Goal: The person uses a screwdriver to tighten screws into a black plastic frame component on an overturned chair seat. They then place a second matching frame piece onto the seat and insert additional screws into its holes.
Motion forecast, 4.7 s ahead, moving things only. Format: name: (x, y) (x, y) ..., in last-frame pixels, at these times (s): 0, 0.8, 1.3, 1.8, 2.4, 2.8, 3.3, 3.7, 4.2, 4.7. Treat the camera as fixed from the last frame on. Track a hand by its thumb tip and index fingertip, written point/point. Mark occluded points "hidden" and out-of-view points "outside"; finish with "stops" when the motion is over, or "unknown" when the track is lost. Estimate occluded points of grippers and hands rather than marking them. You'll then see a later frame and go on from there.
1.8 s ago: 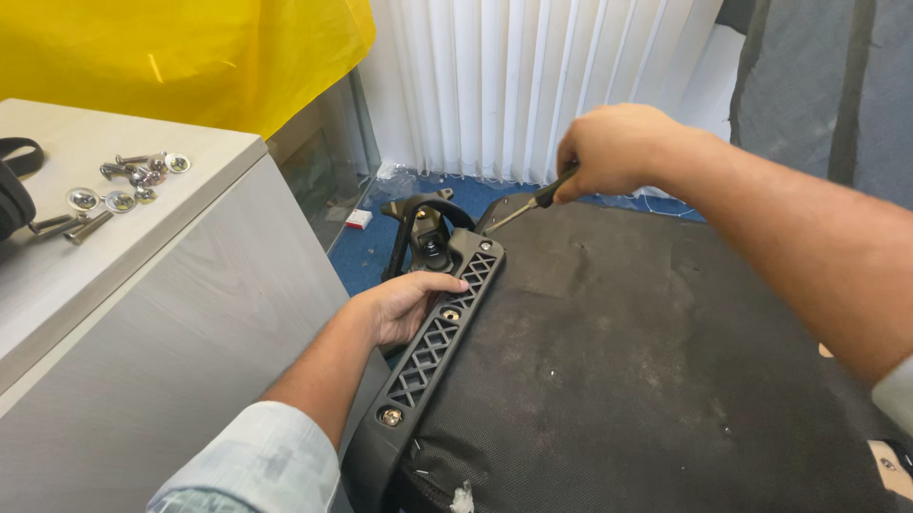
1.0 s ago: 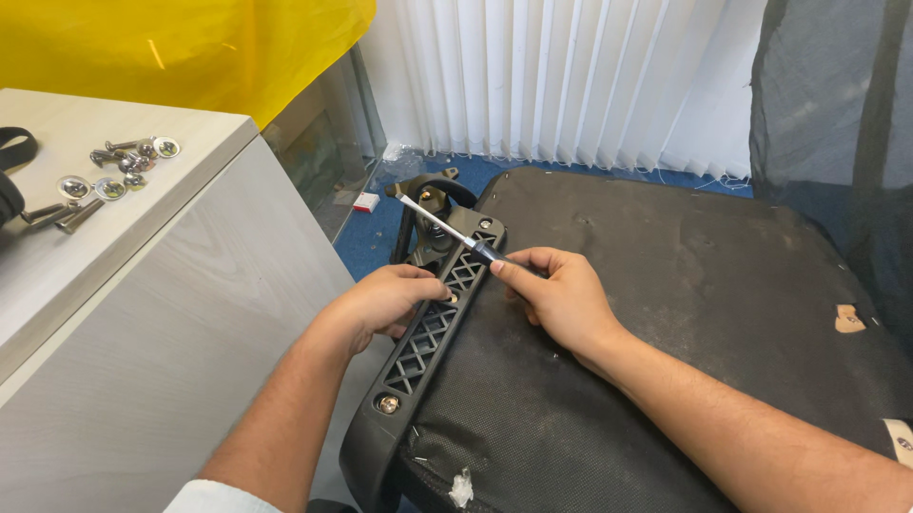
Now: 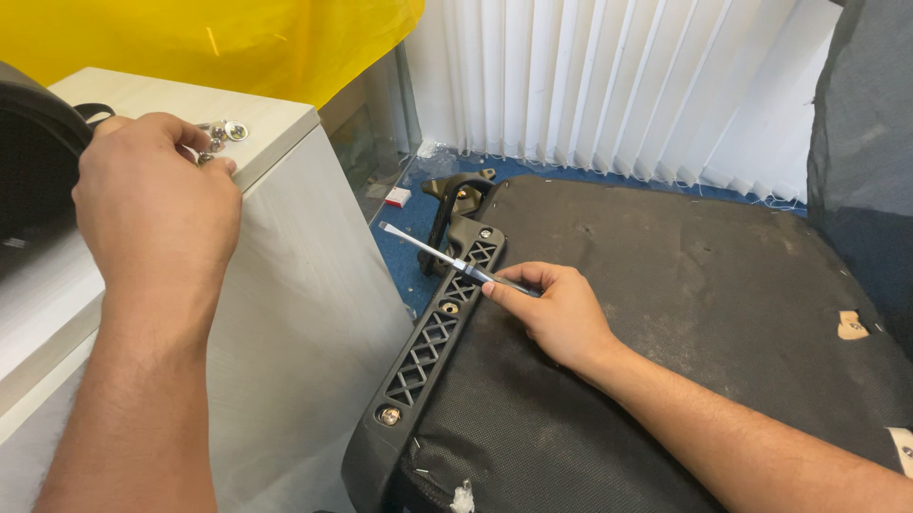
black-handled screwdriver: (469, 271) (466, 274) (472, 269) (481, 255) (483, 244) (484, 243) (487, 241) (485, 243) (488, 248) (545, 202)
silver screw: hidden (207, 149) hidden hidden (449, 276) (457, 269) (457, 270) (457, 275) (460, 280) (462, 291)
left hand: (221, 170)/(199, 154) (221, 160)/(196, 158) (230, 141)/(221, 152) (440, 274)/(437, 284) (439, 270)/(438, 278) (450, 265)/(448, 272) (448, 266)/(444, 274) (455, 274)/(437, 271) (453, 274)/(437, 278) (460, 221)/(474, 204)
right hand: (489, 289)/(489, 292) (488, 293)/(488, 294) (492, 288)/(490, 289) (501, 270)/(493, 277) (509, 261)/(501, 267) (509, 259)/(500, 260) (512, 259)/(503, 261) (511, 260)/(502, 263) (526, 267)/(509, 265) (602, 193)/(612, 175)

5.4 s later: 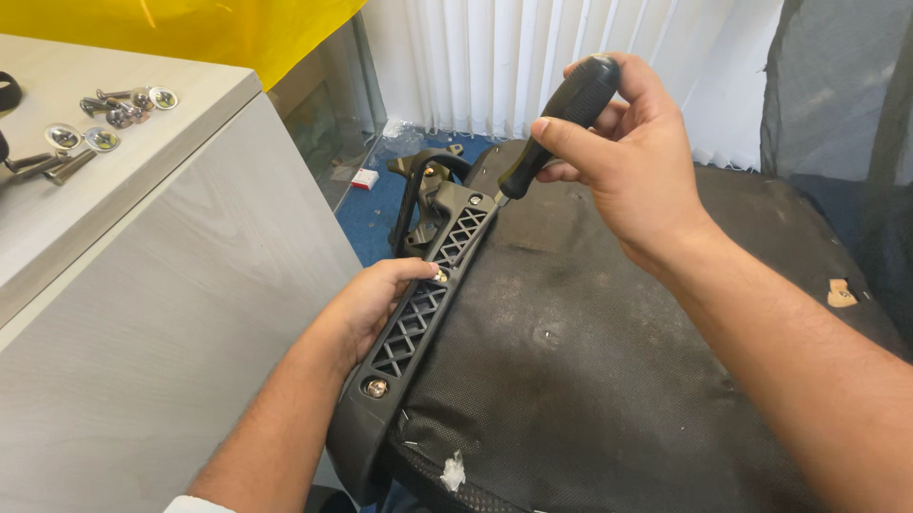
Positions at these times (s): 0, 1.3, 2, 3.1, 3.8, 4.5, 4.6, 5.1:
black-handled screwdriver: (519, 177) (450, 190) (438, 188) (456, 189) (463, 186) (460, 182) stops
right hand: (542, 123)/(565, 78) (437, 134)/(431, 74) (402, 112)/(410, 76) (436, 135)/(466, 70) (441, 124)/(457, 73) (446, 112)/(438, 50) (450, 113)/(435, 50) (430, 119)/(418, 51)

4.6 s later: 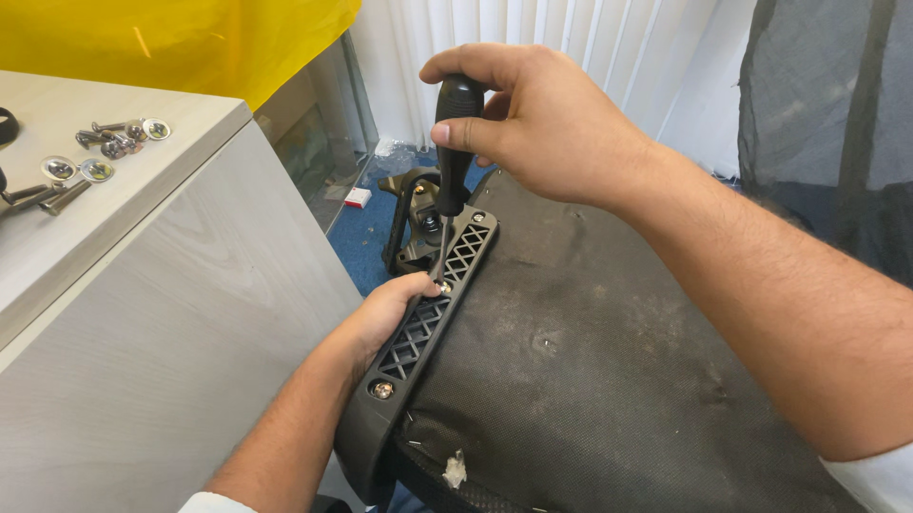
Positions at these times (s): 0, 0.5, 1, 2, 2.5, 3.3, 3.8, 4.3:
black-handled screwdriver: (451, 198) (446, 200) (448, 203) (445, 216) (440, 206) (449, 213) (444, 202) (444, 205)
left hand: (433, 289)/(448, 301) (433, 284)/(448, 301) (433, 281)/(447, 301) (429, 284)/(444, 300) (431, 279)/(446, 300) (430, 279)/(445, 295) (433, 290)/(439, 279) (435, 290)/(442, 278)
right hand: (440, 135)/(426, 77) (422, 141)/(410, 79) (403, 133)/(437, 98) (434, 199)/(417, 162) (403, 155)/(429, 121) (417, 167)/(426, 148) (422, 168)/(407, 97) (417, 164)/(429, 124)

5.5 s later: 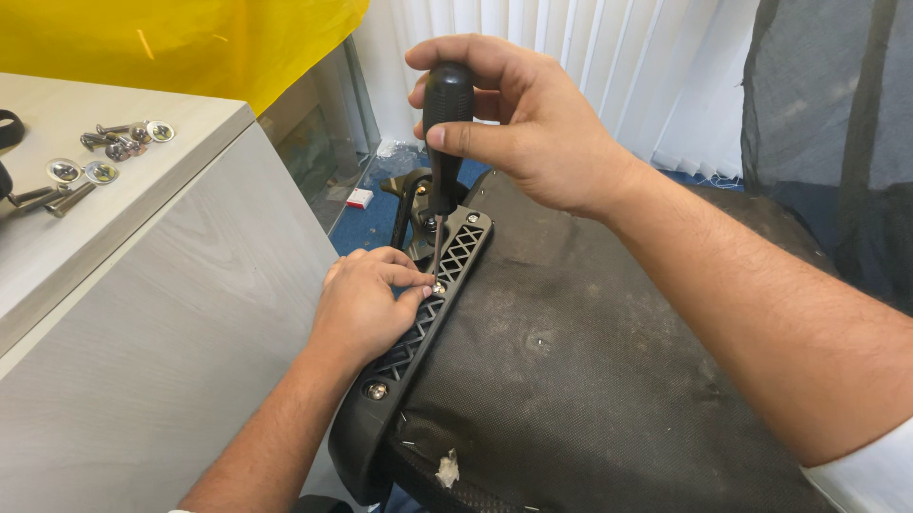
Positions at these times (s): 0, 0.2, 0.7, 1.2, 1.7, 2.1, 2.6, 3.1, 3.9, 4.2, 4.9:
black-handled screwdriver: (444, 195) (448, 197) (449, 198) (436, 202) (438, 202) (443, 203) (441, 209) (446, 208) (439, 208) (438, 205) (432, 210)
right hand: (435, 140)/(414, 62) (431, 144)/(416, 69) (416, 139)/(446, 80) (422, 139)/(401, 69) (427, 136)/(425, 83) (404, 143)/(430, 97) (410, 163)/(437, 108) (440, 132)/(424, 64) (397, 153)/(427, 115) (435, 123)/(414, 75) (404, 164)/(404, 116)

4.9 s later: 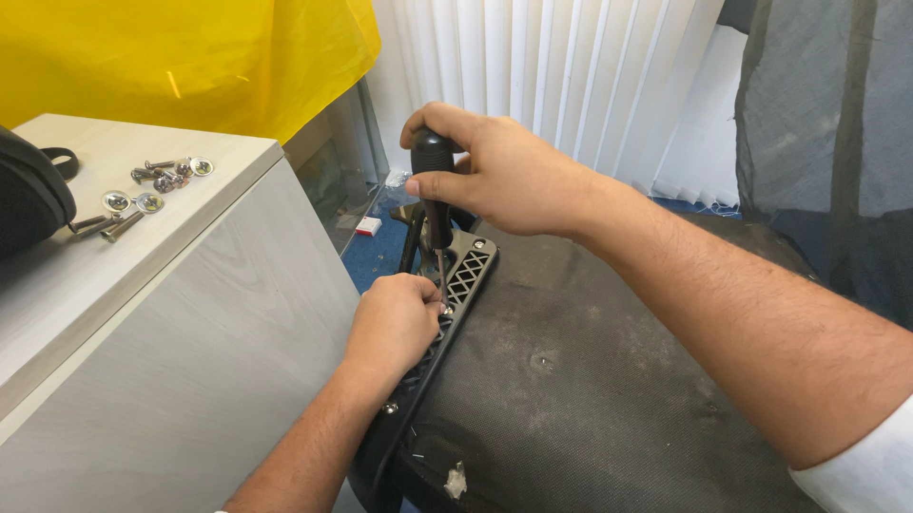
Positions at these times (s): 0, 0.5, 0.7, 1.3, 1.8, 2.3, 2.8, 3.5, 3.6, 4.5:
black-handled screwdriver: (439, 231) (456, 216) (460, 216) (449, 222) (444, 223) (451, 237) (448, 232) (442, 221) stops
left hand: (440, 303)/(438, 303) (439, 307)/(435, 302) (437, 306)/(431, 299) (434, 304)/(434, 300) (441, 315)/(453, 308) (435, 306)/(446, 323) (435, 306)/(448, 320) (450, 249)/(470, 239) (449, 248)/(470, 237) (454, 261)/(458, 235)
right hand: (414, 190)/(414, 147) (437, 162)/(472, 118) (440, 158)/(470, 120) (431, 179)/(428, 131) (421, 186)/(420, 132) (418, 200)/(424, 162) (410, 148)/(427, 142) (398, 145)/(411, 143) (399, 145)/(411, 143) (421, 135)/(431, 154)

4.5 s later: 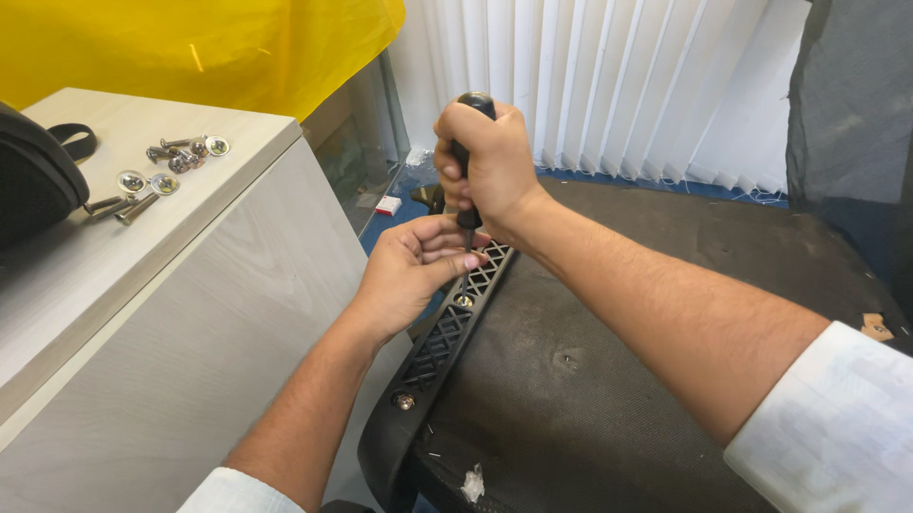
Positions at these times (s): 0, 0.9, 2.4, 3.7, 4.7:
black-handled screwdriver: (468, 214) (456, 223) (453, 233) (452, 225) (456, 219)
left hand: (472, 257)/(477, 229) (479, 244)/(475, 227) (492, 251)/(485, 246) (491, 234)/(481, 247) (490, 244)/(455, 248)
right hand: (442, 122)/(452, 144) (412, 129)/(406, 166) (425, 119)/(432, 162) (406, 108)/(417, 166) (410, 103)/(424, 166)

